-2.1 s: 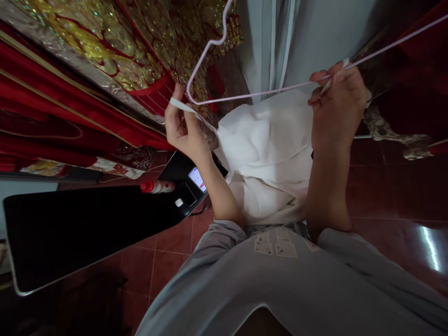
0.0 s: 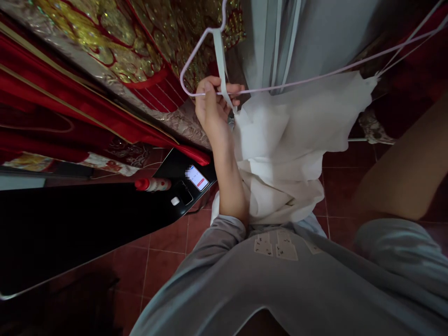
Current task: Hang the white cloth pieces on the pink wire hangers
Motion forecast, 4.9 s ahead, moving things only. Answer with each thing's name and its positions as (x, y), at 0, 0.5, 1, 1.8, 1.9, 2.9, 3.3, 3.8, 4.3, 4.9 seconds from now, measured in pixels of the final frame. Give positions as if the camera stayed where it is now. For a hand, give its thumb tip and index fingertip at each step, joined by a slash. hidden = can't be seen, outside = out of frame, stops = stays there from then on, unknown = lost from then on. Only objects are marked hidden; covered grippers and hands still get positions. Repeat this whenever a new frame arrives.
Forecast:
pink wire hanger: (301, 82) (298, 81) (293, 80) (291, 82) (291, 83) (294, 82) (310, 78) (304, 80) (304, 80) (308, 85)
white strappy dress: (283, 149) (282, 150) (276, 155) (272, 156) (272, 156) (278, 153) (282, 150) (287, 149) (282, 154) (272, 158)
left hand: (206, 82)/(218, 86) (207, 80)/(217, 85) (221, 81)/(224, 83) (233, 96)/(239, 102) (228, 85)/(237, 87) (221, 75)/(242, 84) (228, 80)/(245, 87) (228, 79)/(247, 89) (237, 82)/(254, 89) (188, 102)/(188, 94)

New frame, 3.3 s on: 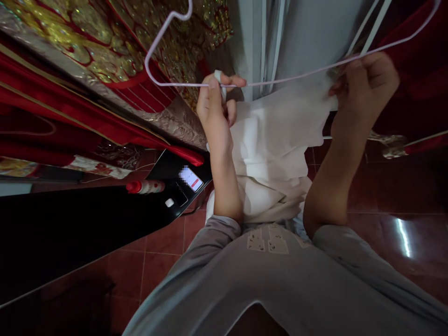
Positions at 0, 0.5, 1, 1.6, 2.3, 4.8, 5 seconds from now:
pink wire hanger: (290, 78) (285, 81) (286, 80) (290, 85) (289, 84) (282, 90) (279, 88)
white strappy dress: (270, 149) (273, 149) (268, 154) (260, 157) (260, 156) (262, 156) (258, 155)
left hand: (211, 81)/(227, 88) (211, 80)/(230, 90) (220, 82)/(236, 90) (173, 103)/(172, 96) (164, 25)/(163, 55) (218, 96)/(224, 95) (229, 103)/(228, 112)

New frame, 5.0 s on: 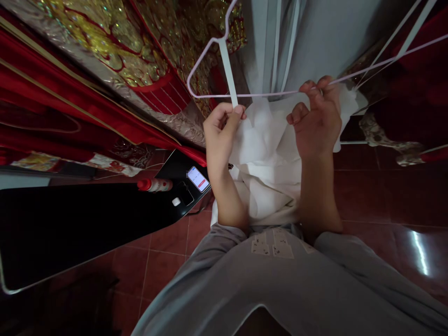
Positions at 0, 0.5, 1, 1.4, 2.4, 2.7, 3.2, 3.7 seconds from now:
pink wire hanger: (294, 92) (297, 91) (300, 84) (303, 83) (302, 85) (303, 85) (310, 86) (311, 87)
white strappy dress: (270, 157) (267, 156) (274, 157) (280, 155) (280, 154) (276, 160) stops
left hand: (245, 106)/(243, 114) (178, 69)/(177, 60) (223, 91)/(236, 95) (223, 92)/(234, 96) (223, 93)/(236, 97) (227, 95)/(239, 97) (203, 100)/(194, 87) (227, 44)/(228, 61)
right hand: (319, 98)/(318, 91) (324, 94)/(322, 88) (338, 88)/(333, 77) (373, 74)/(374, 68) (377, 72)/(379, 56) (344, 64)/(331, 69) (347, 69)/(335, 79) (348, 69)/(335, 80)

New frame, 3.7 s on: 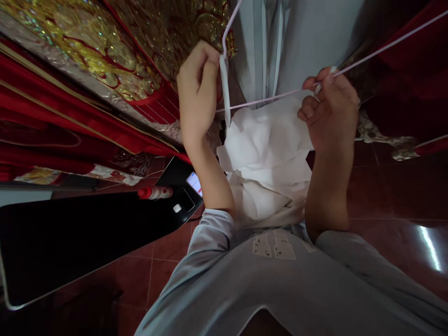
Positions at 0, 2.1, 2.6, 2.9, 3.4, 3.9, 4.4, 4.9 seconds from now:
pink wire hanger: (298, 91) (290, 86) (291, 88) (288, 87) (283, 88) (282, 95) (286, 92) (276, 92)
white strappy dress: (267, 161) (275, 152) (277, 154) (275, 155) (264, 158) stops
left hand: (214, 57)/(216, 73) (205, 103)/(194, 100) (207, 103)/(194, 99) (207, 100)/(195, 100) (209, 101)/(200, 101) (216, 114)/(228, 114) (162, 113)/(173, 98) (208, 104)/(225, 93)

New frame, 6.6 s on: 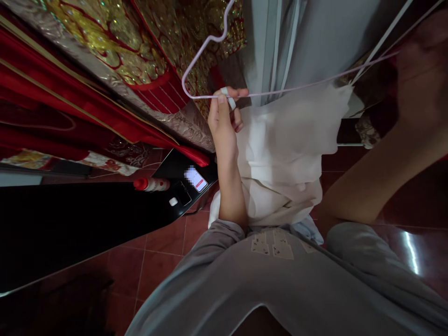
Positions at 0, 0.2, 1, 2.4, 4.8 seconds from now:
pink wire hanger: (298, 88) (296, 88) (298, 87) (308, 83) (300, 79)
white strappy dress: (283, 154) (283, 152) (279, 155) (273, 157) (275, 153)
left hand: (221, 92)/(237, 98) (222, 94)/(238, 98) (225, 93)/(240, 99) (200, 92)/(191, 74) (193, 80)/(208, 91)

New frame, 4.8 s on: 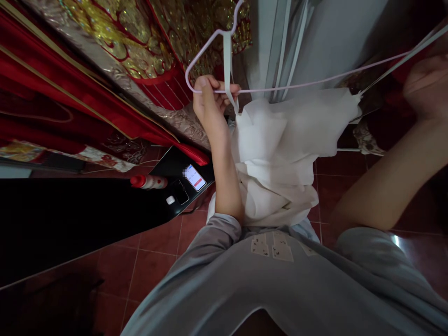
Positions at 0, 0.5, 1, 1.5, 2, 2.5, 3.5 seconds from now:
pink wire hanger: (308, 83) (306, 85) (305, 86) (306, 86) (303, 92) (306, 94) (301, 88)
left hand: (202, 78)/(216, 90) (204, 76)/(218, 90) (207, 81)/(222, 92) (209, 83)/(223, 94) (223, 98)/(234, 106) (166, 59)/(199, 38) (232, 95)/(242, 94)

